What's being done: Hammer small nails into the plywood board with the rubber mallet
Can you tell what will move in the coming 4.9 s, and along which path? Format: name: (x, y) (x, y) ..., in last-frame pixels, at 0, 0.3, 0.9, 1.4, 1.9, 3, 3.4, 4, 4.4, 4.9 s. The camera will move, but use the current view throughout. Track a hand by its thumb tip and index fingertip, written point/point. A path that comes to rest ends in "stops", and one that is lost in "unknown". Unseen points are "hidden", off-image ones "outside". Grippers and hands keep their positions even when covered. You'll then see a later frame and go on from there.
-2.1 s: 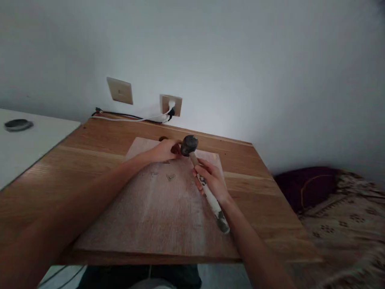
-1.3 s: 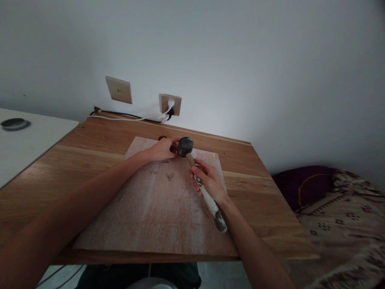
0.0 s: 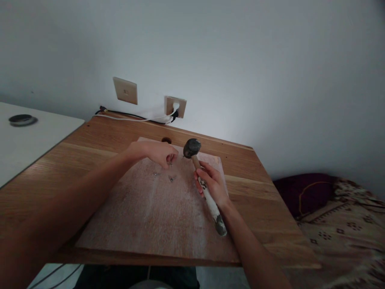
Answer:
rubber mallet with black head and white handle: (203, 184) (203, 184) (203, 185) (204, 179) (195, 181) (206, 179) (205, 182) (210, 196) (208, 199) (208, 199)
small metal nail: (170, 163) (174, 154) (176, 155) (177, 154) (174, 157) hidden hidden hidden hidden hidden
small metal nail: hidden hidden hidden hidden hidden hidden (175, 178) (167, 154) stops
left hand: (164, 167)/(170, 165) (166, 158)/(171, 159) (175, 156)/(176, 155) (173, 157)/(179, 151) (174, 157)/(178, 149) (173, 158)/(172, 156) (173, 180)/(170, 182) (163, 155)/(165, 160) (167, 154)/(168, 160) (167, 155)/(169, 160)
right hand: (195, 169)/(193, 164) (195, 169)/(193, 164) (195, 170)/(193, 164) (192, 162)/(189, 162) (184, 167)/(182, 162) (197, 164)/(194, 160) (195, 166)/(193, 164) (190, 180)/(191, 179) stops

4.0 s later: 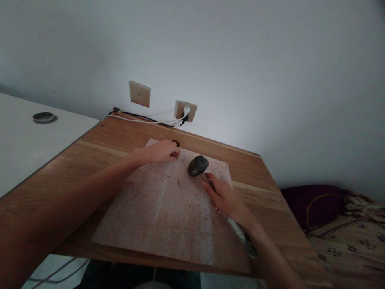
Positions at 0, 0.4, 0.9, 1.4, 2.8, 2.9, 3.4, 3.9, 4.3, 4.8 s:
rubber mallet with black head and white handle: (220, 201) (217, 204) (217, 205) (207, 190) (200, 184) (201, 184) (201, 185) (200, 186) (200, 186) (191, 182)
small metal nail: (165, 176) (165, 176) (165, 176) (165, 176) (167, 177) (167, 178) (169, 152) (174, 154) (174, 157) (171, 155)
left hand: (173, 158)/(175, 162) (176, 157)/(177, 163) (176, 158)/(178, 163) (178, 159)/(179, 158) (169, 175)/(169, 167) (165, 178)/(165, 174) (164, 153)/(167, 156) (170, 157)/(170, 159) (172, 158)/(174, 156) (172, 158)/(177, 151)
right hand: (200, 184)/(201, 184) (198, 186)/(198, 185) (198, 186)/(198, 184) (190, 168)/(191, 171) (188, 163)/(189, 167) (189, 163)/(190, 167) (189, 164)/(190, 170) (187, 165)/(190, 171) (185, 165)/(187, 170) (176, 163)/(178, 166)

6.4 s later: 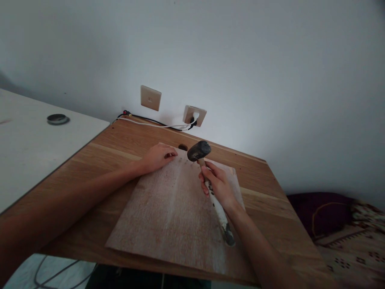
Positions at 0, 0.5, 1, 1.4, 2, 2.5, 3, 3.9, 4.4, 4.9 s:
rubber mallet with black head and white handle: (209, 187) (191, 186) (186, 187) (187, 189) (208, 217) (208, 210) stops
square plywood board: (188, 202) (188, 202) (188, 202) (188, 202) (188, 202) (188, 202) (189, 204) (263, 210) (227, 208) (184, 197)
left hand: (175, 156)/(176, 156) (173, 158)/(175, 156) (172, 158)/(177, 147) (171, 157)/(177, 147) (174, 158)/(177, 152) (174, 156)/(177, 152) (150, 167)/(164, 146) (239, 182)/(233, 170) (205, 170)/(200, 165) (168, 158)/(169, 150)
right hand: (200, 167)/(200, 171) (183, 160)/(183, 165) (179, 165)/(177, 165) (177, 163)/(177, 168) (218, 189)/(209, 192) (218, 205)/(211, 214) (208, 257)/(211, 232) (322, 246)/(321, 244) (296, 264)/(278, 245) (241, 199)/(236, 190)

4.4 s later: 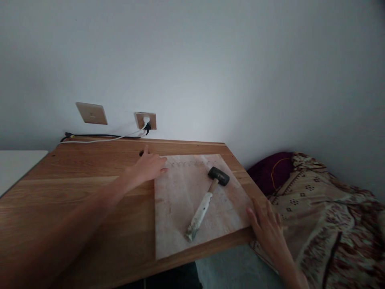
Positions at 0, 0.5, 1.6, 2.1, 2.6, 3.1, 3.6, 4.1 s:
square plywood board: (197, 197) (151, 203) stops
left hand: (166, 170)/(162, 167) (125, 170)/(128, 162) (129, 144)/(134, 147) (138, 165)/(138, 168) (140, 166)/(136, 167) (144, 160)/(140, 163) (148, 163)/(141, 168) (142, 153)/(135, 158)
right hand: (254, 220)/(242, 210) (196, 185)/(193, 178) (179, 151)/(180, 156) (169, 160)/(172, 161) (165, 158)/(168, 163) (170, 144)/(167, 152) (167, 138)/(163, 146) (150, 157)/(151, 159)

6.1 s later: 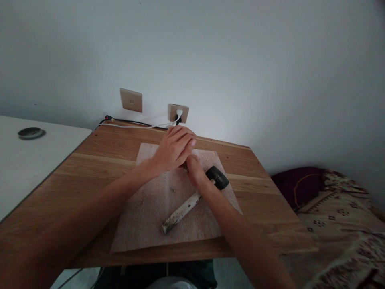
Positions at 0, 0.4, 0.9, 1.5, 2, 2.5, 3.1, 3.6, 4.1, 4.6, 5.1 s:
rubber mallet with black head and white handle: (194, 199) (194, 199) (194, 199) (194, 199) (194, 199) (194, 199) (203, 216) (246, 231) (246, 218) (248, 215) (247, 201)
square plywood board: (178, 193) (178, 193) (180, 191) (139, 188) (108, 187) (156, 195) (184, 204) stops
left hand: (194, 142)/(197, 145) (189, 108)/(189, 118) (136, 211)/(136, 202) (62, 196)/(62, 195) (7, 196)/(10, 197) (91, 207)/(91, 201) (157, 194)/(161, 189) (171, 192)/(176, 194) (209, 164)/(212, 164) (212, 168)/(215, 169) (213, 169)/(218, 162)

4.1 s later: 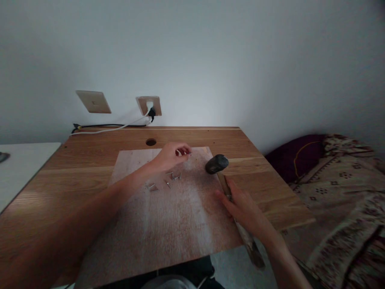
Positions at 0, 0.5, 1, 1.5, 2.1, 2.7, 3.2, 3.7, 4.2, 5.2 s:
rubber mallet with black head and white handle: (232, 204) (233, 201) (230, 187) (224, 181) (228, 186) (227, 188) (222, 185) (214, 182) stops
left hand: (187, 155)/(191, 154) (195, 158)/(198, 159) (196, 159)/(201, 151) (183, 166)/(188, 164) (187, 168)/(191, 171) (188, 157)/(192, 157) (188, 158)/(193, 157) (186, 158)/(190, 151) unknown
right hand: (219, 189)/(218, 178) (220, 187)/(219, 187) (217, 171)/(215, 175) (212, 170)/(208, 170) (214, 173)/(213, 176) (213, 173)/(212, 175) (210, 171)/(207, 173) (201, 169)/(197, 167) (201, 170)/(198, 170) (201, 172)/(200, 176)

